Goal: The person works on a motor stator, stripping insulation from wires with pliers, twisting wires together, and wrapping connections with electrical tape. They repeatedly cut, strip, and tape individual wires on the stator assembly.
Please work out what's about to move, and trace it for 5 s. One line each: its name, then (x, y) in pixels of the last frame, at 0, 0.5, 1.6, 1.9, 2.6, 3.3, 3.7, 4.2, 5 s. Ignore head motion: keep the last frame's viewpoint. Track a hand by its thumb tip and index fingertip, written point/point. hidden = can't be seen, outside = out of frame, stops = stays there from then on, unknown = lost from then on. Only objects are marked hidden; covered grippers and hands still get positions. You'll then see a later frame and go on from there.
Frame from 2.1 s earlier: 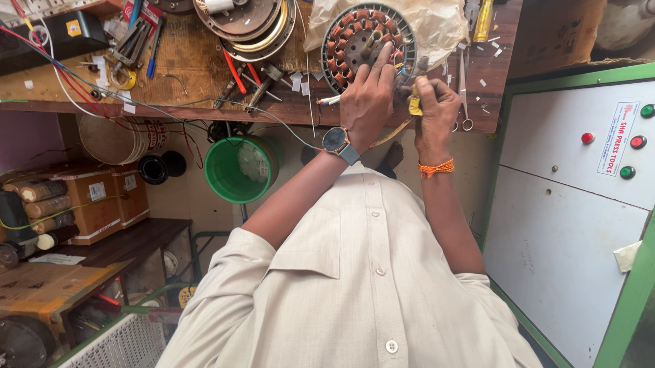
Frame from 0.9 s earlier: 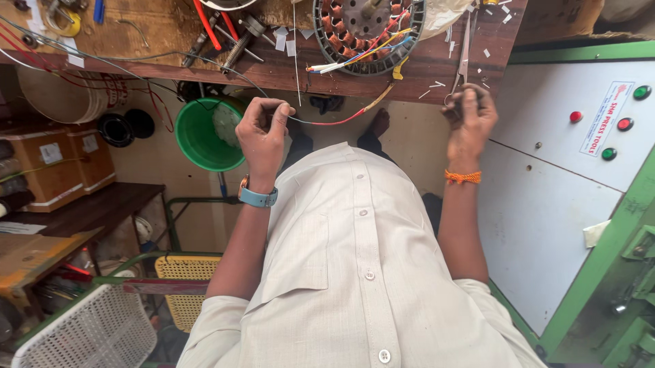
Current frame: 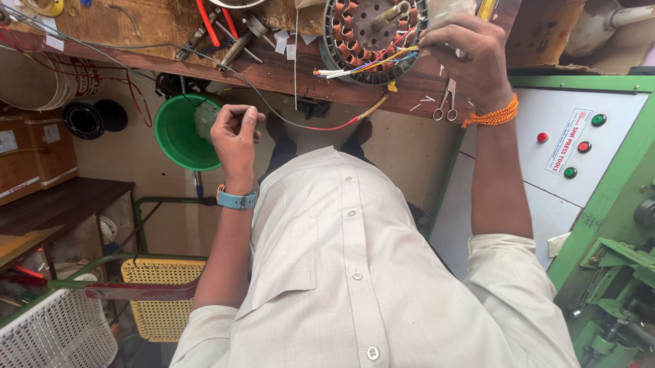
bunch of red, yellow and blue stator wires: (377, 60) (377, 61) (375, 61) (375, 60) (373, 62) (372, 63) (374, 60) (397, 51) (398, 47)
left hand: (252, 108)/(252, 113) (257, 108)/(257, 114) (258, 111)/(256, 116) (260, 109)/(260, 115) (292, 104)/(288, 106) (338, 110)/(331, 108) (343, 96)/(337, 93) (381, 47)/(375, 43) (393, 35)/(384, 27)

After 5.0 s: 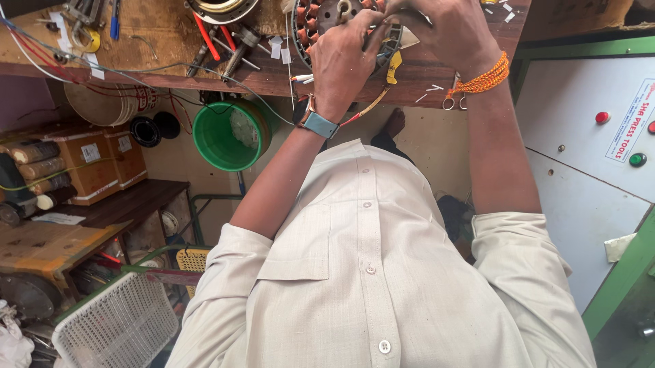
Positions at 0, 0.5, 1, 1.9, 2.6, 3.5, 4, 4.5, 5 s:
bunch of red, yellow and blue stator wires: (385, 39) (386, 38) (380, 47) (383, 56) (382, 51) (383, 56) (379, 54) stops
left hand: (387, 25)/(378, 18) (387, 33)/(379, 21) (376, 38)/(375, 23) (383, 44)/(377, 27) (380, 54)/(377, 39) (382, 48)/(380, 34) (385, 75)/(384, 60) (379, 65)/(380, 55) (370, 72)/(373, 58)
right hand: (399, 17)/(396, 12) (404, 23)/(399, 29) (401, 33)/(413, 17) (396, 49)/(400, 44) (393, 54)/(405, 37) (388, 66)/(397, 57) (399, 69)/(394, 76) (387, 68)/(396, 63) (408, 62)/(405, 66)

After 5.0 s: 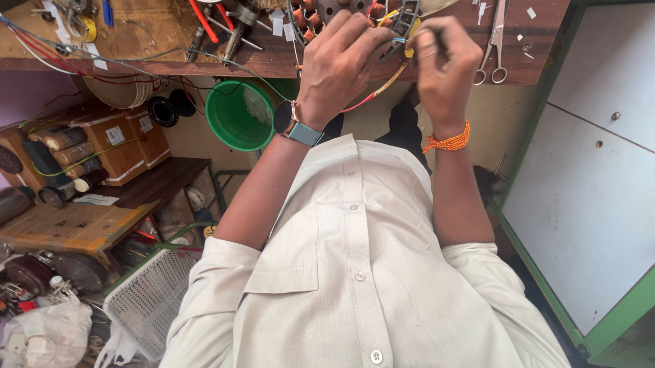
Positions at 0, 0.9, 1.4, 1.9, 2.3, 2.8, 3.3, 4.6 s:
yellow-handled wire stripper pliers: (411, 43) (451, 54) (411, 52) stops
bunch of red, yellow and blue stator wires: (389, 27) (377, 13) (377, 10) (380, 11) stops
right hand: (429, 30)/(426, 35) (450, 50)/(445, 43) (407, 46)/(400, 47) (408, 45)/(403, 47) (407, 45)/(402, 47) (409, 45)/(405, 47) (410, 47)/(405, 51) (410, 49)/(405, 53)

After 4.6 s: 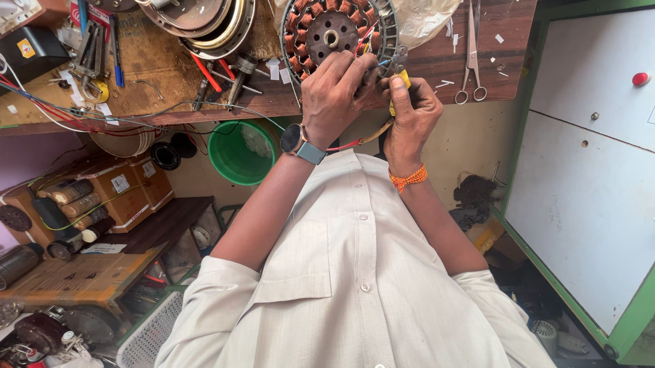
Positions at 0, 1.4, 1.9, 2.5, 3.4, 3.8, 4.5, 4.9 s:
yellow-handled wire stripper pliers: (400, 81) (402, 78) (402, 78) (402, 77) (402, 78) (402, 76) (407, 93) (402, 65)
left hand: (374, 70)/(369, 59) (372, 70)/(368, 61) (373, 72)/(370, 61) (375, 72)/(370, 61) (375, 73)/(371, 59) (374, 73)/(370, 60) (369, 64)/(368, 54) (367, 54)/(366, 46)
right hand: (396, 80)/(392, 83) (396, 78)/(391, 83) (396, 78)/(393, 85) (397, 77)/(392, 82) (397, 77)/(392, 84) (395, 76)/(392, 83) (403, 83)/(398, 88) (423, 51)/(417, 45)

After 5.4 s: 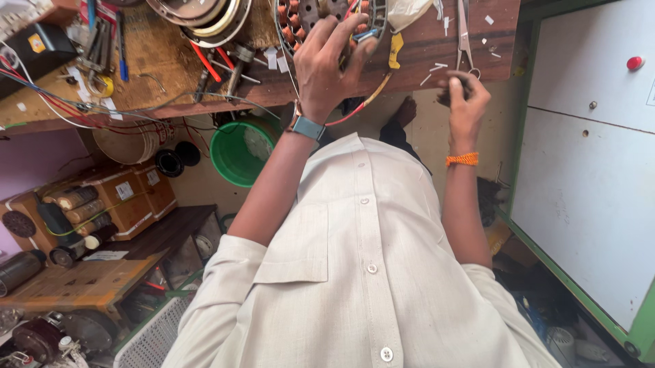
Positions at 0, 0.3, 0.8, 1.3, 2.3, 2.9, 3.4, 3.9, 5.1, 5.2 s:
left hand: (367, 39)/(362, 19) (330, 63)/(329, 57) (302, 100)/(303, 101) (296, 101)/(298, 102) (301, 105)/(301, 105) (301, 107)/(301, 107) (302, 108)/(304, 108) (304, 106)/(305, 106) (368, 43)/(376, 15) (370, 42)/(377, 19)
right hand: (454, 78)/(447, 74) (480, 78)/(472, 75) (395, 13)/(401, 11) (403, 23)/(407, 15) (400, 28)/(401, 18) (392, 27)/(402, 13) (393, 22)/(398, 16) (388, 26)/(398, 17) (471, 81)/(490, 55) (469, 84)/(491, 54)

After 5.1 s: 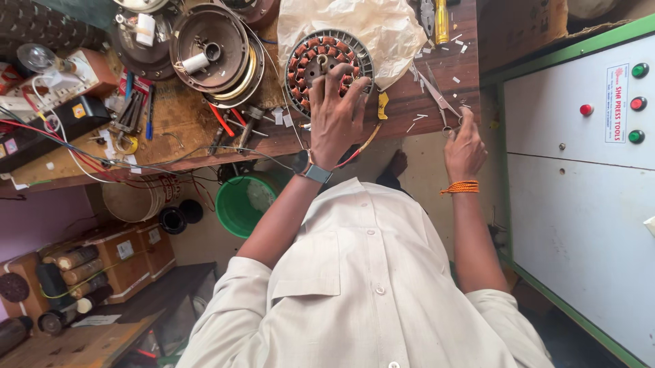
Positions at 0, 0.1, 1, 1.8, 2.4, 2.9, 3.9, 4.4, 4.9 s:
yellow-handled wire stripper pliers: (383, 104) (383, 104) (383, 104) (383, 104) (383, 104) (383, 104) (383, 104) (416, 105) (381, 100)
steel scissors: (439, 98) (439, 99) (446, 116) (370, 126) (370, 119) (372, 118) (427, 78) stops
left hand: (359, 100)/(365, 79) (361, 100)/(365, 82) (363, 101)/(363, 92) (358, 102)/(357, 91) (357, 105)/(354, 93) (357, 103)/(355, 89) (340, 103)/(339, 89) (343, 100)/(341, 88) (350, 97)/(349, 90)
right hand: (451, 131)/(464, 109) (450, 134)/(465, 109) (438, 144)/(461, 119) (360, 163)/(369, 137) (362, 162)/(376, 133) (365, 160)/(382, 138) (423, 96)/(440, 94) (409, 92)/(411, 92) (377, 99)/(374, 101)

